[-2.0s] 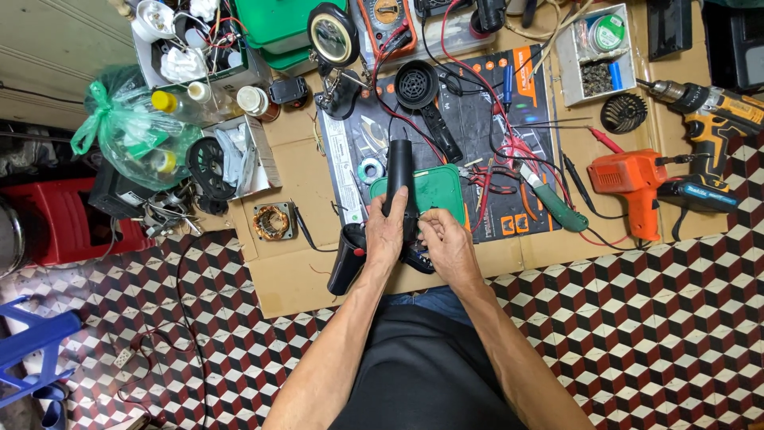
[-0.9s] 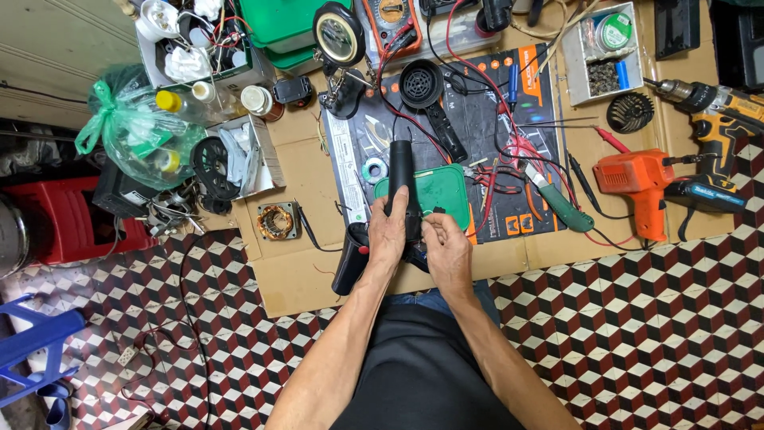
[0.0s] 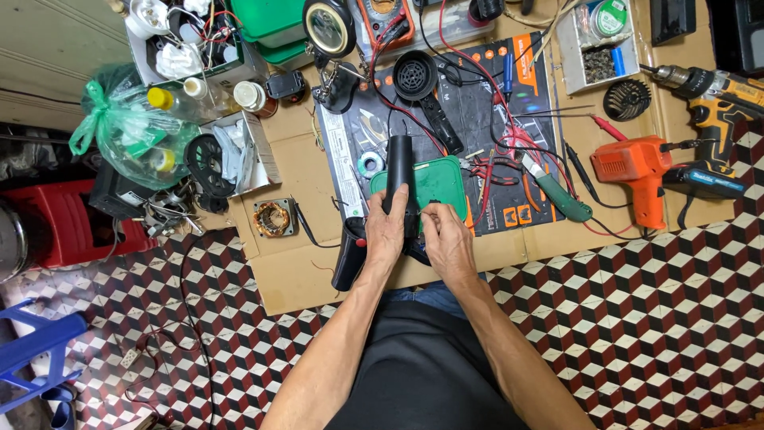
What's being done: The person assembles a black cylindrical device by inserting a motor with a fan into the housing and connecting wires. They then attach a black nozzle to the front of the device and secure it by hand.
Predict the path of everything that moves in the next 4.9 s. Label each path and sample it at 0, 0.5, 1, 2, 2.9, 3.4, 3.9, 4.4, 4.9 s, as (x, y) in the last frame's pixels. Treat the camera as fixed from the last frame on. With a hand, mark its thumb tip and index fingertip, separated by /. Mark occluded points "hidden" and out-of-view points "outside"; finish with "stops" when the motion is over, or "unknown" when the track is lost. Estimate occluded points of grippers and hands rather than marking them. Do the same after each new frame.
black motor tube with fan: (401, 186) (400, 187) (403, 188) (398, 192) (394, 190) (398, 192) (398, 194) (392, 197) (390, 205)
left hand: (402, 188)/(394, 194) (401, 187)/(394, 195) (403, 188)/(397, 198) (390, 191)/(398, 205) (389, 194)/(397, 206) (387, 191)/(398, 204) (392, 197)/(391, 203) (397, 199)/(398, 202) (403, 208)/(402, 207)
right hand: (426, 216)/(428, 211) (425, 217)/(426, 210) (424, 215)/(426, 212) (416, 223)/(420, 216) (415, 224)/(418, 222) (424, 217)/(426, 218) (425, 216)/(428, 213) (400, 247)/(426, 213) (404, 244)/(425, 208)

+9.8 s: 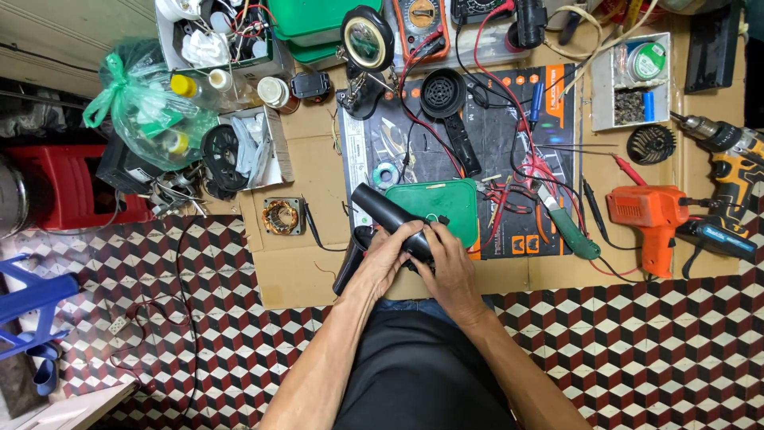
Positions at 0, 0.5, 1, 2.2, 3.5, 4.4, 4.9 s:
black motor tube with fan: (393, 220) (398, 221) (410, 202) (423, 201) (445, 233) (430, 215) (437, 236)
black hair dryer housing with handle: (356, 250) (356, 250) (356, 250) (356, 250) (356, 250) (356, 250) (376, 270)
left hand: (417, 225)/(418, 227) (418, 235)/(410, 223) (411, 228)/(402, 203) (423, 232)/(410, 199) (437, 279)/(407, 229) (354, 280)/(371, 275) (346, 274)/(371, 260)
right hand: (415, 261)/(427, 227) (409, 265)/(436, 233) (433, 241)/(439, 214) (434, 239)/(436, 229) (450, 213)/(446, 208) (430, 253)/(448, 221) (458, 271)/(457, 231)

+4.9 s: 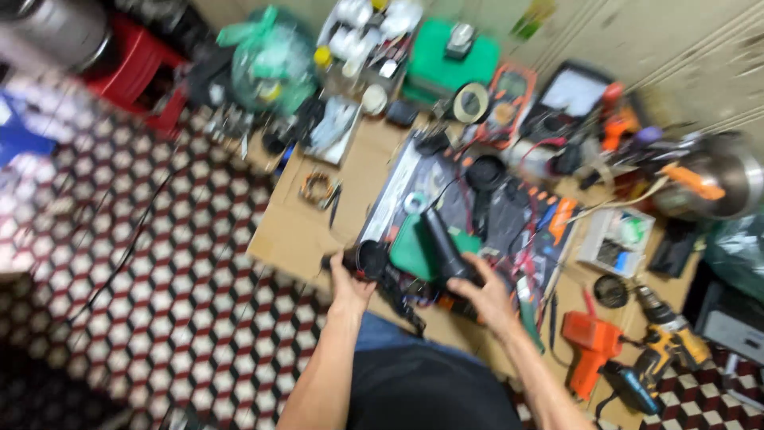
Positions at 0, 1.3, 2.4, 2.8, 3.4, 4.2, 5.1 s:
black motor tube with fan: (446, 251) (469, 249) (458, 245) (445, 262) (448, 265) (453, 248) (447, 238)
black hair dryer housing with handle: (368, 260) (373, 251) (367, 246) (379, 244) (408, 248) (425, 244) (420, 239)
left hand: (340, 249)/(363, 253) (351, 237)/(371, 233) (341, 238)/(364, 235) (353, 230)/(369, 233) (397, 234)/(401, 233) (411, 228)/(415, 235) (406, 222)/(418, 236)
right hand: (452, 285)/(462, 257) (481, 271)/(477, 250) (478, 273)/(473, 244) (469, 290)/(459, 260) (465, 278)/(459, 251) (462, 244)/(453, 235) (454, 248)/(456, 225)

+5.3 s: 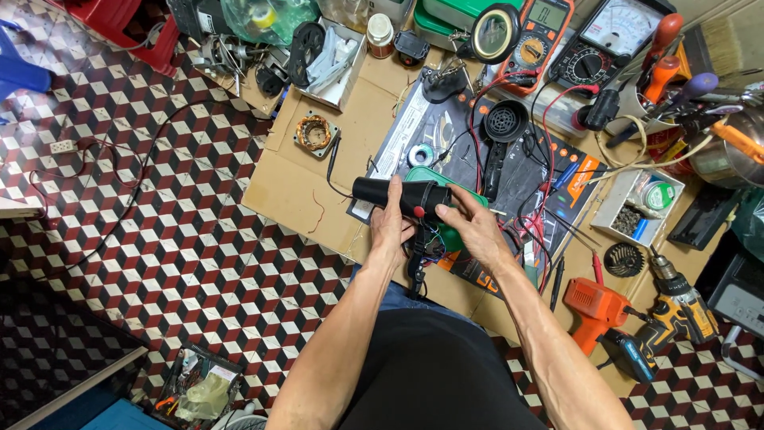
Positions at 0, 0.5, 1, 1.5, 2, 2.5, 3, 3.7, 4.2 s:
black motor tube with fan: (438, 199) (431, 197) (408, 197) (376, 192) (348, 192) (325, 183) (345, 193) (373, 190) (409, 185)
black hair dryer housing with handle: (409, 199) (404, 199) (407, 213) (384, 211) (357, 211) (336, 200) (353, 213) (384, 212) (420, 204)
flat green plastic box: (434, 182) (434, 182) (434, 182) (434, 182) (434, 182) (434, 182) (445, 199) (451, 209) (451, 209)
left hand: (394, 180)/(407, 202) (387, 181)/(406, 199) (373, 196)/(416, 206) (345, 192)/(399, 196) (316, 192)/(370, 197) (295, 183)/(343, 187) (314, 187)/(363, 198) (337, 179)/(391, 193) (369, 173)/(431, 195)
right hand: (440, 210)/(450, 187) (435, 204)/(443, 186) (404, 197)/(424, 182) (419, 263)/(425, 241) (450, 153)/(450, 147) (463, 217)/(463, 219) (456, 235)/(464, 228) (551, 195)/(557, 183) (563, 196)/(569, 199)

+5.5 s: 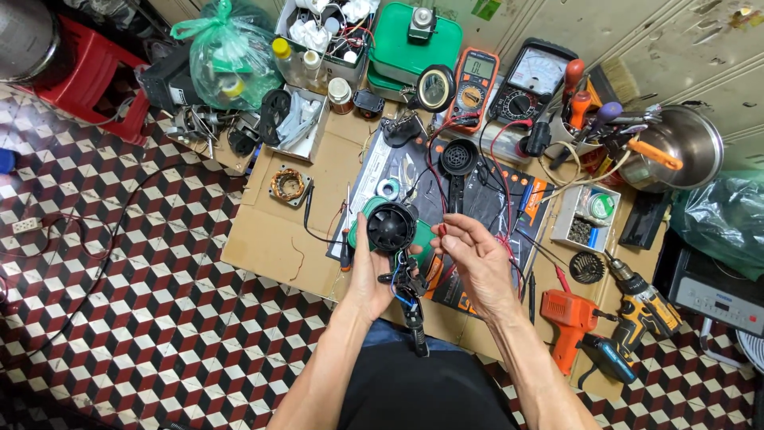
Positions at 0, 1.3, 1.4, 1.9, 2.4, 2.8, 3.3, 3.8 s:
small red button cap: (439, 229) (452, 238) (452, 239) (452, 241) (444, 236) (431, 229) stops
right hand: (449, 241)/(445, 219) (458, 250)/(455, 228) (461, 249)/(457, 230) (463, 246)/(465, 222) (452, 243)/(448, 228) (436, 236)/(436, 223) (422, 247)/(422, 233) (433, 241)/(434, 228)

